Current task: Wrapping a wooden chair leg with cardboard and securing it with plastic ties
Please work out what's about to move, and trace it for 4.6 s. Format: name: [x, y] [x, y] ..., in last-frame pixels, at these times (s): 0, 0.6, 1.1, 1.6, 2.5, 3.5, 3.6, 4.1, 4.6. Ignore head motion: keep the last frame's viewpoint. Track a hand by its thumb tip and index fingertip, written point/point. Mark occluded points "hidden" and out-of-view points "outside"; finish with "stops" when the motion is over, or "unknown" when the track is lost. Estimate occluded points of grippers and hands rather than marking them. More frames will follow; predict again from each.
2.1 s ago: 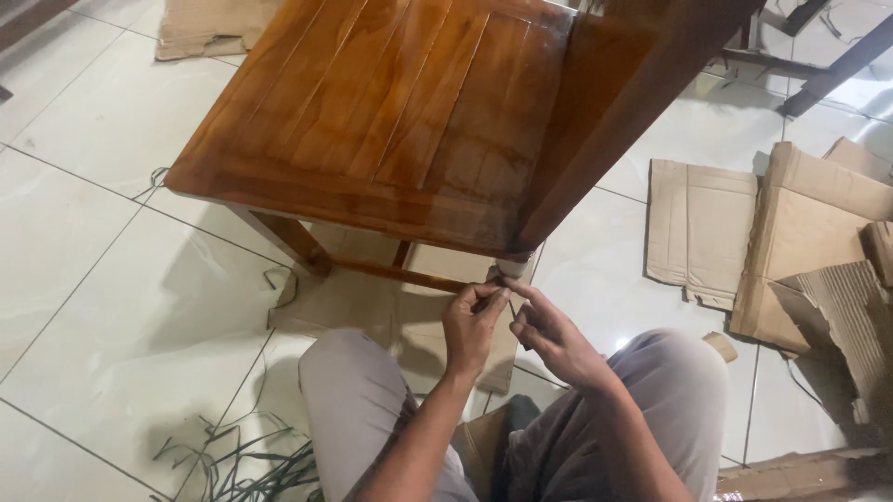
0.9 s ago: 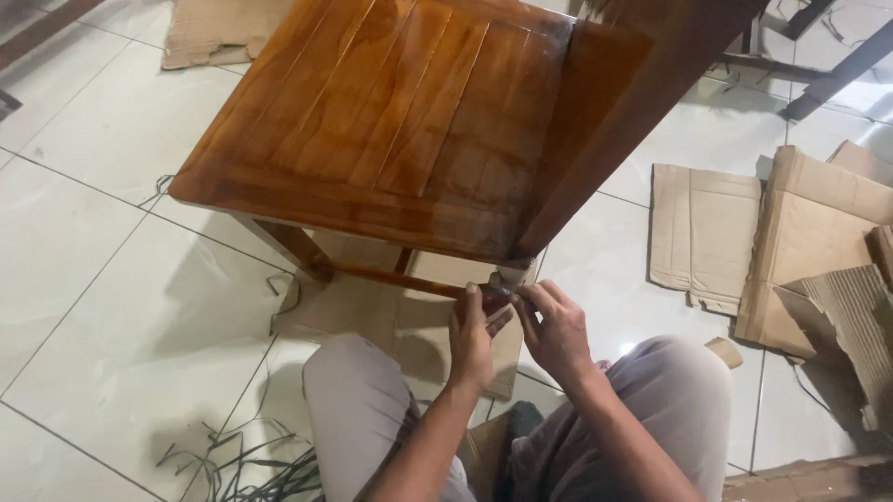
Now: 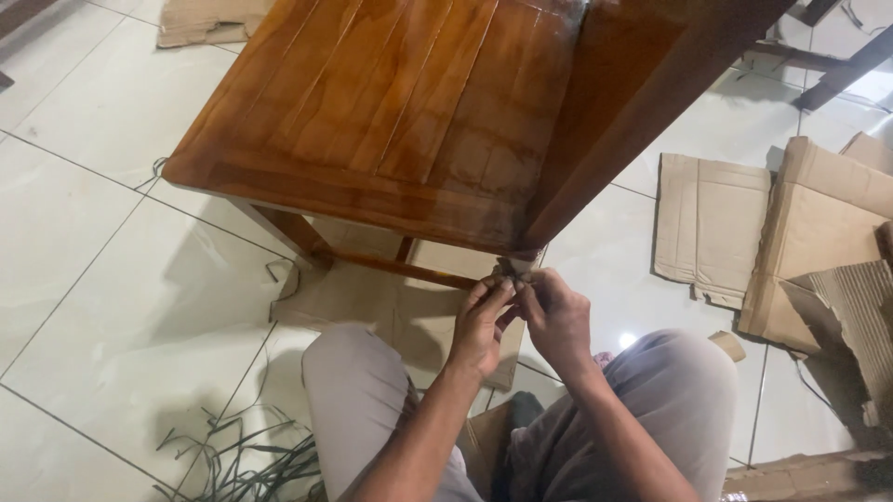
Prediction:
dark plastic tie: [512, 276] [511, 274] [510, 276] [512, 278] [523, 266] [528, 255] [526, 255] [517, 267] [524, 272]
left hand: [514, 281]/[509, 287] [504, 294]/[509, 275] [510, 292]/[510, 289] [513, 291]/[505, 302] [532, 294]/[519, 315] [507, 265]/[510, 286] [505, 264]/[509, 287] [509, 278]/[515, 292] [537, 297]/[535, 310]
right hand: [519, 285]/[520, 281] [526, 291]/[516, 285] [529, 297]/[515, 288] [537, 289]/[532, 275] [555, 247]/[552, 244] [563, 220]/[559, 224] [558, 219]/[556, 222] [532, 267]/[535, 262] [533, 275]/[527, 271]

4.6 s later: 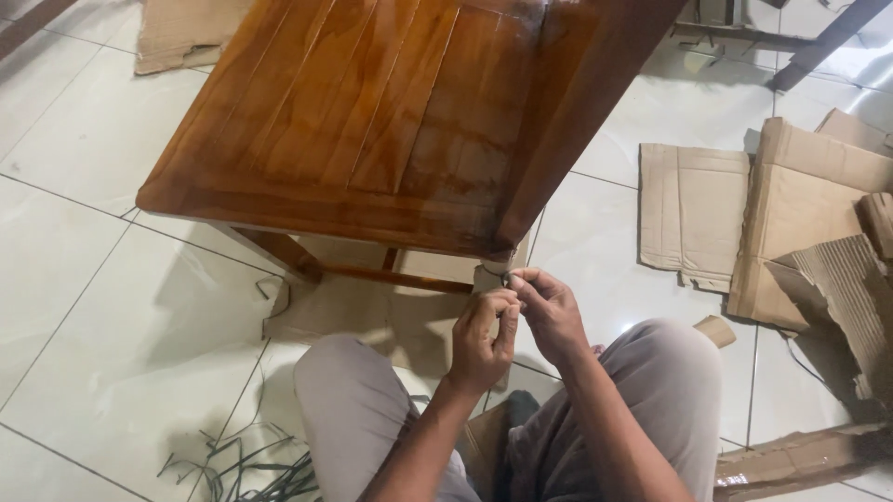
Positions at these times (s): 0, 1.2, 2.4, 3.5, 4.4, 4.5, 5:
left hand: [516, 304]/[515, 316] [497, 277]/[512, 271] [497, 276]/[508, 272] [491, 275]/[492, 273] [491, 280]/[493, 281] [489, 278]/[491, 279] [476, 273]/[479, 272]
right hand: [513, 281]/[508, 277] [505, 284]/[501, 281] [511, 281]/[512, 267] [496, 285]/[497, 278] [499, 286]/[499, 277] [500, 285]/[499, 278] [519, 277]/[525, 269]

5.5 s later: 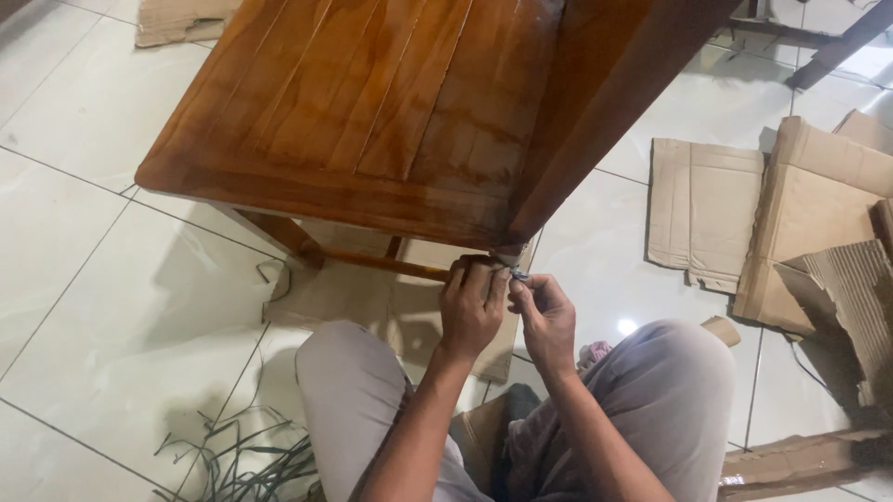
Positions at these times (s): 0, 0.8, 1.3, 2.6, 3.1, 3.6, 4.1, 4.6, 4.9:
dark plastic tie: hidden hidden hidden [396, 375] [401, 360] [395, 365] [348, 372] [363, 377] [312, 335]
left hand: [506, 269]/[500, 271] [504, 268]/[503, 273] [522, 277]/[511, 281] [357, 348]/[358, 342] [375, 352]/[377, 337] [368, 366]/[369, 382] [336, 384]/[339, 370] [354, 383]/[354, 383] [317, 327]/[319, 328]
right hand: [513, 285]/[514, 285] [525, 293]/[524, 303] [515, 297]/[511, 304] [420, 387]/[418, 380] [423, 368]/[420, 363] [423, 381]/[419, 375] outside/[402, 496] [398, 490]/[399, 481] [386, 440]/[387, 439]

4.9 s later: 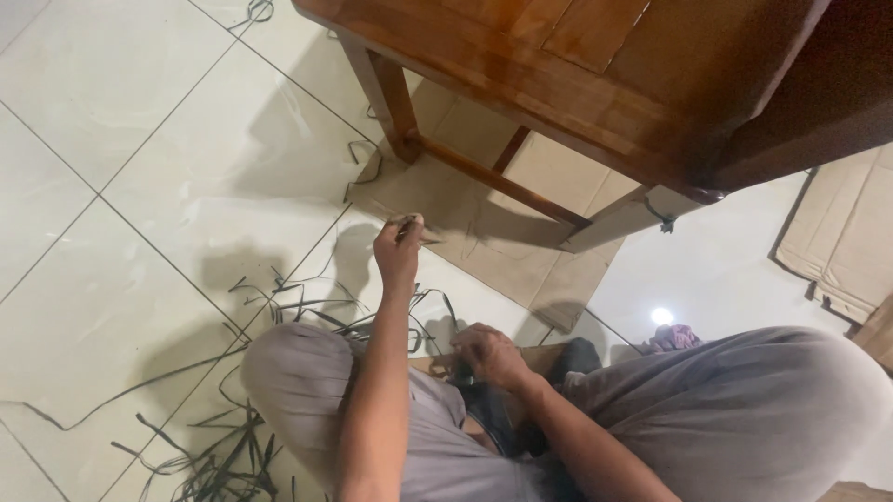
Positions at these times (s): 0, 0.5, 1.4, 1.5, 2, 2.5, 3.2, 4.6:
dark plastic tie: [412, 226] [480, 251] [519, 250] [547, 250] [616, 226] [605, 185] [619, 195] [599, 243]
left hand: [419, 219]/[418, 222] [464, 228]/[461, 233] [503, 230]/[502, 233] [517, 225]/[516, 227] [597, 230]/[591, 203] [587, 217]/[574, 169] [594, 195]/[609, 181] [600, 236]/[593, 238]
right hand: [458, 345]/[456, 345] [535, 272]/[528, 275] [542, 273]/[537, 281] [570, 277]/[568, 282] [664, 221]/[660, 217] [639, 216]/[631, 215] [645, 210]/[634, 213] [603, 255]/[601, 252]

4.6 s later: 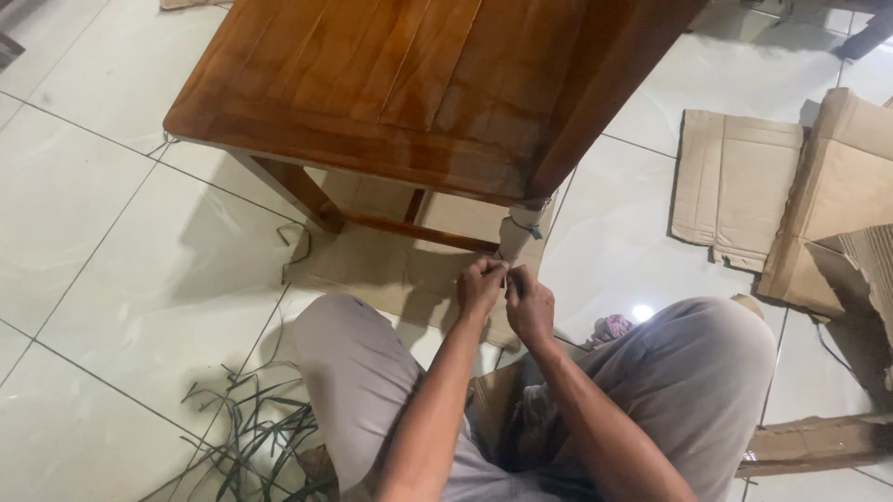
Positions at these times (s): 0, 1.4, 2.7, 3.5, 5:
left hand: [508, 263]/[505, 266] [496, 258]/[498, 259] [502, 276]/[501, 270] [485, 269]/[489, 265] [494, 263]/[496, 264]
right hand: [509, 281]/[507, 279] [498, 282]/[493, 276] [500, 262]/[501, 270] [503, 263]/[503, 268] [529, 263]/[529, 265]

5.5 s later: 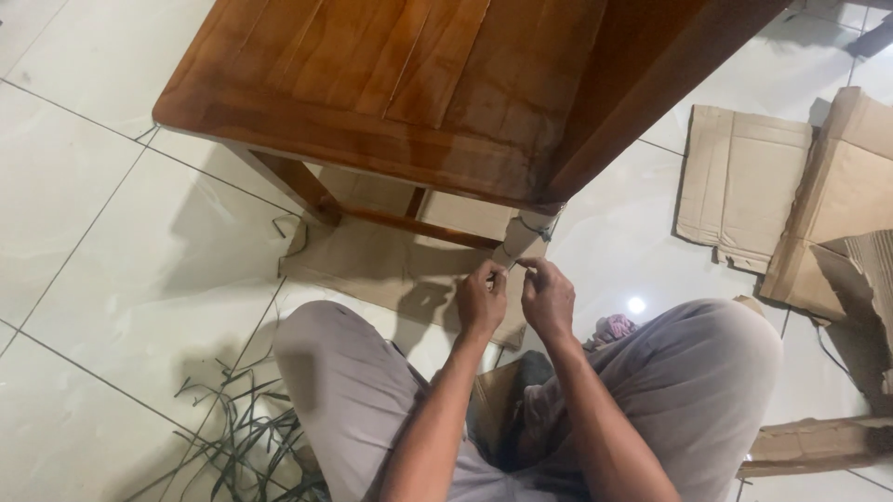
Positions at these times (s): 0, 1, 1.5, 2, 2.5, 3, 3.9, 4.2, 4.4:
left hand: [502, 275]/[503, 275] [508, 277]/[508, 278] [509, 272]/[508, 273] [507, 263]/[508, 265] [515, 266]/[511, 268] [513, 277]/[512, 269] [497, 266]/[498, 265] [507, 270]/[510, 270] [520, 268]/[514, 267]
right hand: [530, 277]/[520, 265] [523, 288]/[511, 268] [517, 275]/[513, 272] [518, 276]/[517, 276] [518, 277]/[516, 266] [521, 274]/[517, 272] [539, 252]/[536, 256] [539, 246]/[537, 248] [536, 244]/[534, 247]

